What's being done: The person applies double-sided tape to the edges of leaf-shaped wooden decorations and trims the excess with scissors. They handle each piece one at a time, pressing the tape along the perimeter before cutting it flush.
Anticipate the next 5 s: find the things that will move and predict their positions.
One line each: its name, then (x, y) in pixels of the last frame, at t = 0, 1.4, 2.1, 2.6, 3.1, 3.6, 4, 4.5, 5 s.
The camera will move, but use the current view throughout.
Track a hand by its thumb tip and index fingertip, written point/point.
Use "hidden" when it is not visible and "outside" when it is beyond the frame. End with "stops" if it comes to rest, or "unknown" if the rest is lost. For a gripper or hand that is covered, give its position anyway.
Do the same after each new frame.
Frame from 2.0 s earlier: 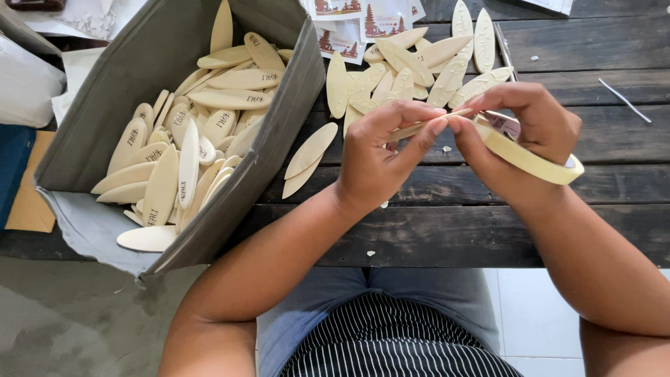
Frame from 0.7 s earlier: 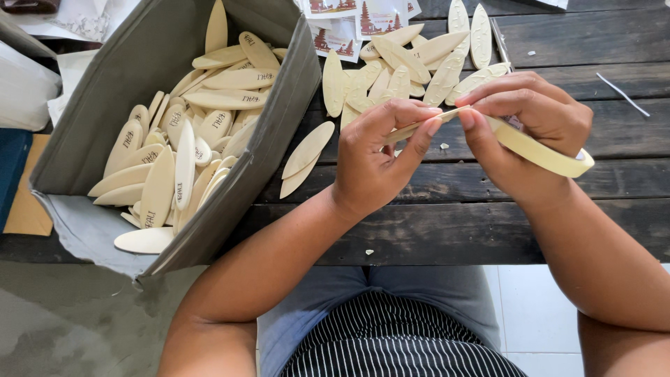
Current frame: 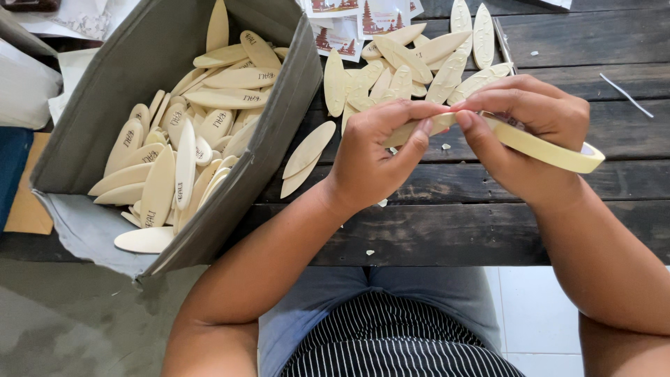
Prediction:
pale yellow tape roll: (544, 141) (533, 135) (532, 129) (529, 130) (522, 131) (517, 127) (521, 134) (528, 125) (530, 126)
leaf-shaped wooden piece: (421, 128) (411, 122) (411, 122) (411, 124) stops
left hand: (430, 125)/(446, 111) (429, 112)/(437, 104) (430, 113)/(438, 103) (430, 112)/(436, 106) (433, 118)/(428, 119) stops
right hand: (457, 111)/(462, 108) (452, 105)/(461, 110) (458, 103)/(462, 110) (454, 102)/(460, 107) (441, 108)/(450, 112) (434, 116)/(438, 120) (439, 114)/(448, 118) (443, 110)/(454, 116) (444, 109)/(456, 113)

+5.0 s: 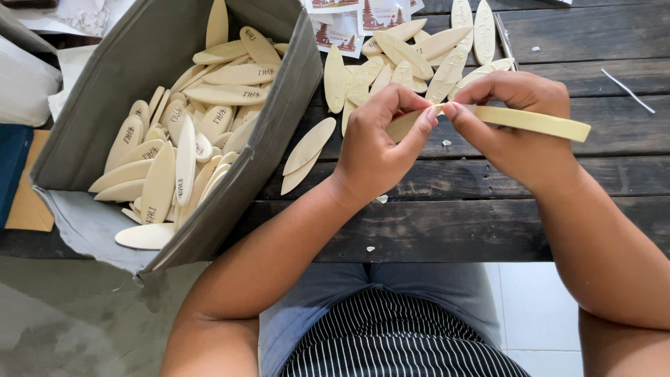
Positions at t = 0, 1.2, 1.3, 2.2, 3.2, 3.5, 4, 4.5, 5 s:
pale yellow tape roll: (532, 121) (528, 123) (529, 123) (511, 139) (465, 149) (490, 134) (509, 120) (499, 126) (503, 127)
leaf-shaped wooden piece: (408, 123) (406, 123) (406, 123) (400, 120) (387, 98) (420, 90) (379, 85) (400, 99) (383, 94)
left hand: (435, 113)/(428, 115) (434, 113)/(425, 119) (434, 112)/(425, 118) (428, 106)/(414, 114) (382, 68)/(392, 57) (420, 91)/(426, 71) (401, 86)/(395, 88) (436, 116)/(433, 104) (416, 108)/(413, 96)
right hand: (445, 104)/(457, 109) (445, 106)/(452, 111) (446, 105)/(453, 110) (432, 106)/(445, 107) (396, 142)/(402, 142) (411, 118)/(425, 144) (485, 67)/(439, 83) (469, 89)/(428, 92) (440, 97)/(430, 83)

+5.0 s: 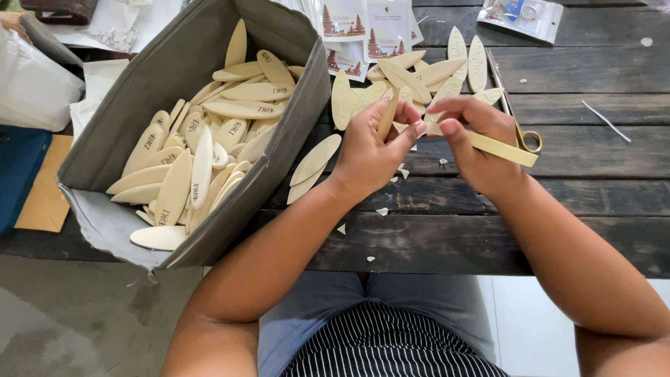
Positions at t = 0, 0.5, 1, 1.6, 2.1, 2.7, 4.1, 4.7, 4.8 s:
pale yellow tape roll: (496, 148) (493, 147) (491, 159) (493, 143) (491, 147) (494, 166) (502, 158) (495, 161) (492, 163)
leaf-shaped wooden piece: (388, 115) (397, 122) (393, 114) (391, 113) (401, 122) (404, 123) (398, 127) stops
left hand: (418, 129)/(415, 118) (419, 125)/(421, 119) (423, 125)/(411, 121) (423, 120)/(423, 110) (421, 127)/(423, 123) (430, 135)/(438, 137) (416, 128)/(418, 119) (434, 125)/(438, 125) (434, 129)/(437, 127)
right hand: (440, 120)/(431, 107) (428, 127)/(432, 124) (428, 131)/(428, 131) (435, 116)/(429, 121) (428, 123)/(429, 125) (435, 133)/(438, 139) (454, 124)/(446, 122) (437, 128)/(439, 116) (433, 132)/(437, 119)

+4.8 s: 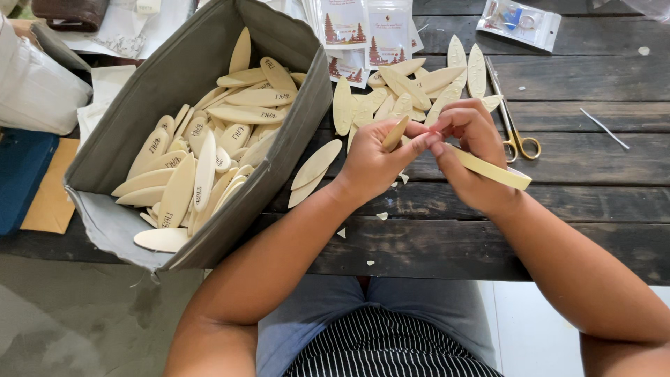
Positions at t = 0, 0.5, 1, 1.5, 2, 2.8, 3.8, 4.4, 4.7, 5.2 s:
pale yellow tape roll: (490, 169) (494, 167) (504, 146) (502, 144) (507, 142) (502, 145) (506, 153) (516, 152) (531, 155) (528, 170)
leaf-shaped wooden piece: (395, 134) (397, 136) (393, 124) (384, 118) (394, 124) (392, 121) (402, 120) (427, 124) (438, 121) (447, 125)
left hand: (433, 135)/(436, 134) (435, 144)/(438, 134) (419, 121)/(418, 121) (410, 114)/(409, 114) (395, 101)/(417, 109) (389, 100)/(409, 95) (388, 101)/(410, 101) (415, 122)/(428, 113) (412, 118)/(433, 109) (419, 129)/(445, 119)
right hand: (432, 138)/(436, 125) (437, 140)/(442, 121) (444, 133)/(453, 101) (431, 126)/(440, 123) (443, 114)/(445, 118) (425, 147)/(425, 145) (427, 140)/(430, 137) (434, 129)/(441, 125) (445, 121)/(453, 119) (441, 133)/(450, 131)

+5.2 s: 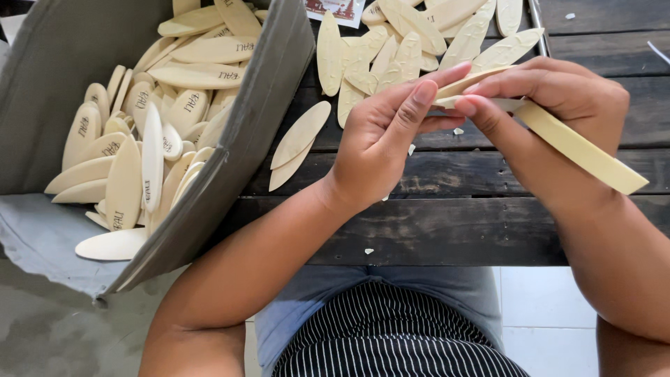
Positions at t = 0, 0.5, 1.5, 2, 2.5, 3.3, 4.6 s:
pale yellow tape roll: (581, 147) (583, 146) (582, 146) (584, 145) (584, 144) (576, 142) (564, 141)
leaf-shaped wooden piece: (469, 83) (463, 88) (457, 98) (455, 102) (456, 102) (449, 94) (451, 91)
left hand: (428, 93)/(467, 73) (435, 96)/(471, 79) (440, 101)/(473, 85) (440, 105)/(475, 89) (440, 105)/(473, 86) (428, 99)/(454, 77) (448, 105)/(455, 82)

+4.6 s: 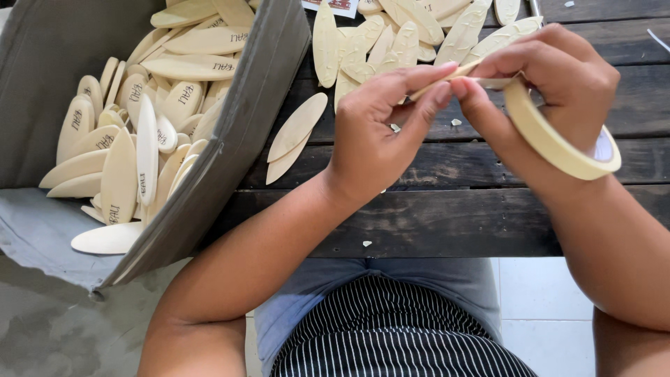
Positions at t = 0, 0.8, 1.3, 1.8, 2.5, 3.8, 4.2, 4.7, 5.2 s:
pale yellow tape roll: (562, 129) (575, 115) (577, 119) (576, 118) (562, 122) (570, 118) (579, 119) (580, 121) (562, 125)
leaf-shaped wooden piece: (448, 80) (461, 69) (466, 69) (466, 70) (456, 82) (449, 65) (464, 75) (463, 79) (445, 97)
left hand: (444, 94)/(452, 69) (437, 87)/(448, 60) (445, 90)/(456, 66) (446, 92)/(459, 69) (442, 90)/(436, 85) (428, 82)/(439, 61) (439, 96)/(451, 74) (441, 98)/(451, 74) (449, 102)/(428, 112)
right hand: (454, 77)/(478, 73) (486, 54)/(496, 63) (487, 54)/(499, 62) (488, 54)/(501, 60) (456, 72)/(495, 49) (463, 71)/(483, 65) (481, 62)/(502, 70) (483, 64)/(504, 70) (454, 89)/(508, 55)

